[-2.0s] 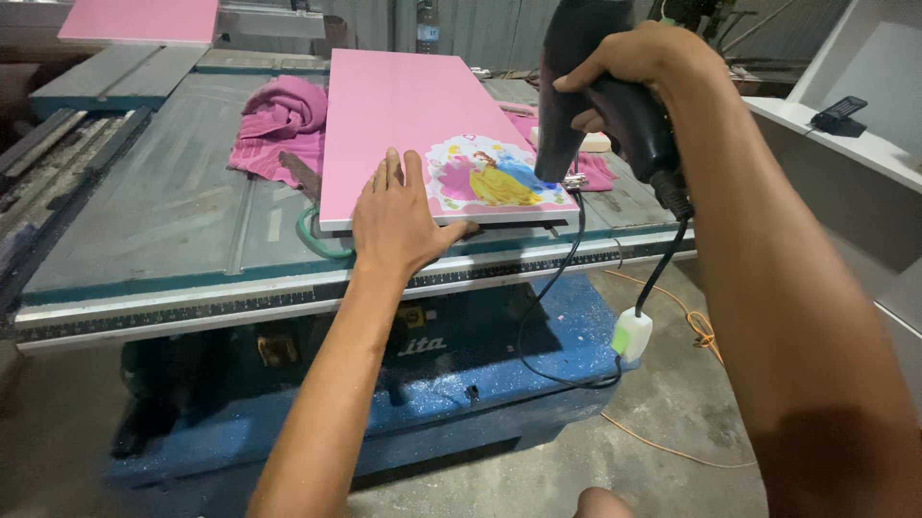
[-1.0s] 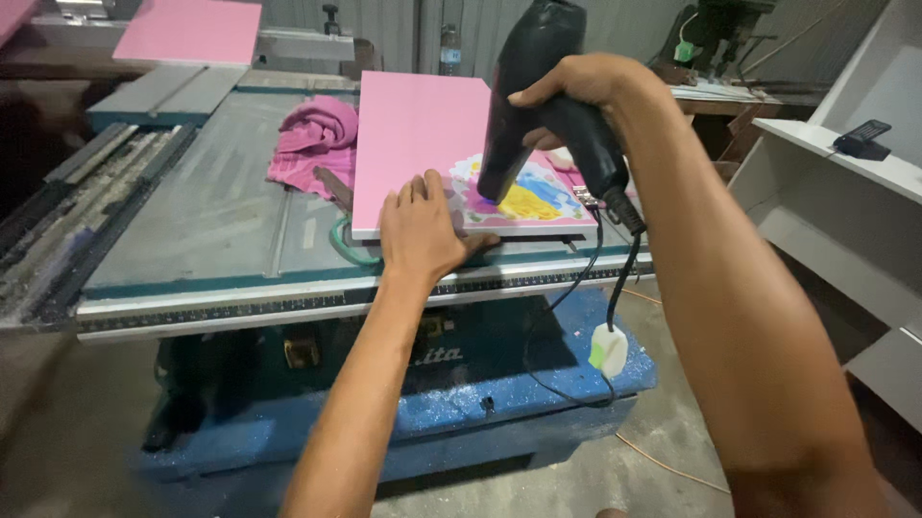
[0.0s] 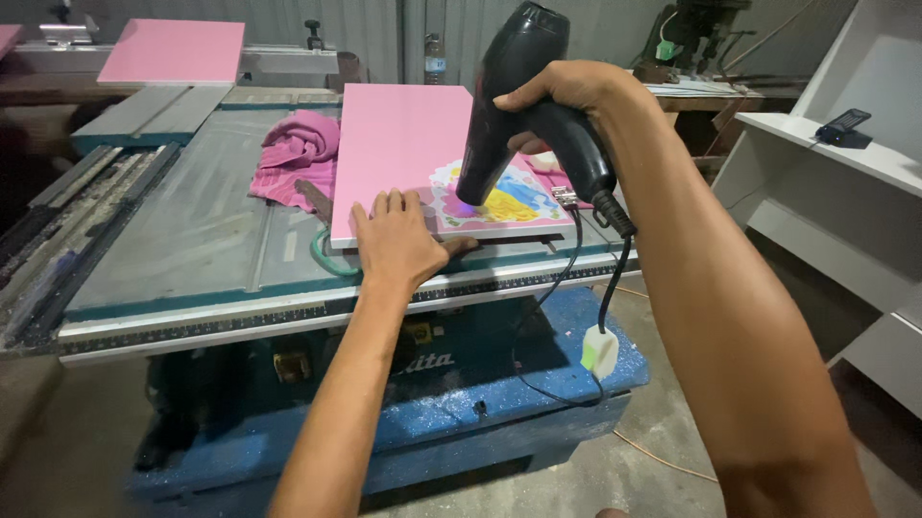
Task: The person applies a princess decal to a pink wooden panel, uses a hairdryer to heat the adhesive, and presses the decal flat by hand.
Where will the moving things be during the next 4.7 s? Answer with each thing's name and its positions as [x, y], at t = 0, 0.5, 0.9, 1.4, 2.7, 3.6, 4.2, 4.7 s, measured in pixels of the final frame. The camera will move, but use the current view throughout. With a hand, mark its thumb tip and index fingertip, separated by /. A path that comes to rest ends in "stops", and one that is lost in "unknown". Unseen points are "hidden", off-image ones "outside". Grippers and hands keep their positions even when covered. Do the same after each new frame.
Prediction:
black hairdryer: [519, 98] [539, 100] [549, 102] [566, 104] [589, 101] [510, 102] [544, 100] [543, 99]
left hand: [478, 238]/[412, 199] [480, 238]/[417, 200] [478, 238]/[416, 200] [474, 238]/[414, 202] [479, 238]/[414, 201] [466, 222]/[400, 157] [450, 194]/[441, 186] [441, 162]/[427, 162]
right hand: [497, 108]/[505, 123] [517, 109]/[528, 129] [526, 113]/[536, 131] [540, 116]/[554, 130] [563, 112]/[580, 133] [491, 110]/[504, 129] [516, 120]/[538, 128] [520, 115]/[537, 123]

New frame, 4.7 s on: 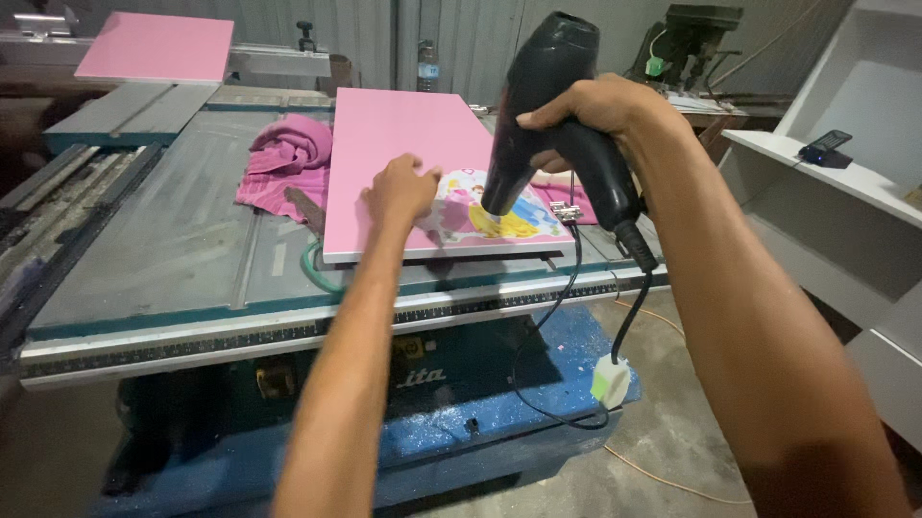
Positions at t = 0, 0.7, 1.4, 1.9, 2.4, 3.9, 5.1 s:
black hairdryer: [545, 112] [488, 116] [511, 127] [538, 126] [575, 128] [627, 128] [627, 125]
left hand: [435, 171]/[420, 170] [353, 200]/[367, 189] [338, 209]/[378, 197] stops
right hand: [521, 128]/[537, 135] [466, 128]/[478, 137] [489, 139]/[497, 146] [519, 140]/[522, 151] [552, 141]/[559, 155] [601, 140]/[612, 161] [602, 133]/[612, 156]

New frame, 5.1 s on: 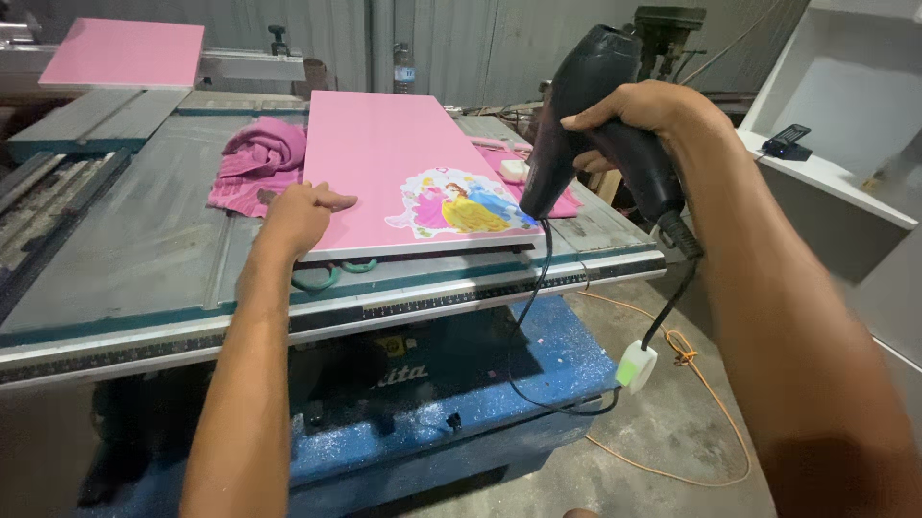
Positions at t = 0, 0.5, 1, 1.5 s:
black hairdryer: [588, 118] [569, 121] [529, 124] [490, 114]
right hand: [564, 126]/[576, 149] [546, 130]/[557, 152] [506, 140]/[518, 145] [470, 132]/[478, 142]

